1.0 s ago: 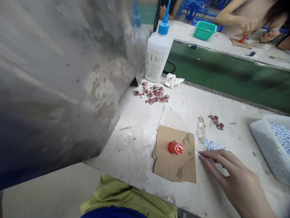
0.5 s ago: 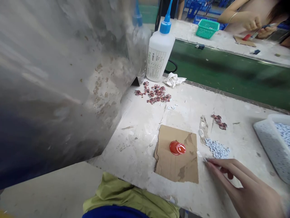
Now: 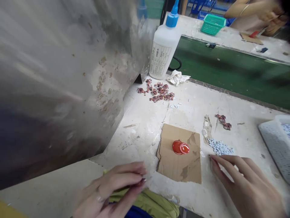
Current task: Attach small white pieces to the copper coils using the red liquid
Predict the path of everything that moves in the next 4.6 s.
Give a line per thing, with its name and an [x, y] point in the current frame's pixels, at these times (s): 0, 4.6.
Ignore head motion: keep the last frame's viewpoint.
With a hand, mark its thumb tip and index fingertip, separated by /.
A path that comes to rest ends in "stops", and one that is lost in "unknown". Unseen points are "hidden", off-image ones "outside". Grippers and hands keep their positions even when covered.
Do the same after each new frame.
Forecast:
right hand: [214, 166]/[212, 159] [203, 158]/[198, 153]

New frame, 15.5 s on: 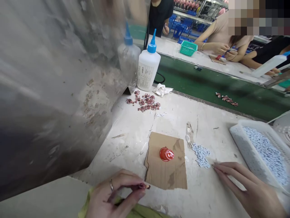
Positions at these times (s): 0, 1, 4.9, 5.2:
small white piece: [213, 165] [191, 160] hidden hidden
small white piece: hidden hidden [191, 147] [176, 157]
left hand: [140, 186]/[143, 185] [152, 185]/[145, 181] unknown
right hand: [219, 173]/[215, 167] [198, 168]/[197, 162] [195, 149]/[195, 148] [184, 158]/[179, 160]

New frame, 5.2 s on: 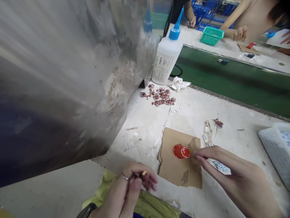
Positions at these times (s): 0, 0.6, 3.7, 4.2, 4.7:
copper coil: [142, 177] [159, 169] hidden hidden hidden
left hand: [145, 175]/[159, 179] [160, 170]/[166, 166] unknown
right hand: [204, 157]/[198, 158] [202, 159]/[195, 160] [211, 142]/[209, 145] [211, 143]/[208, 141] [215, 141]/[210, 140]

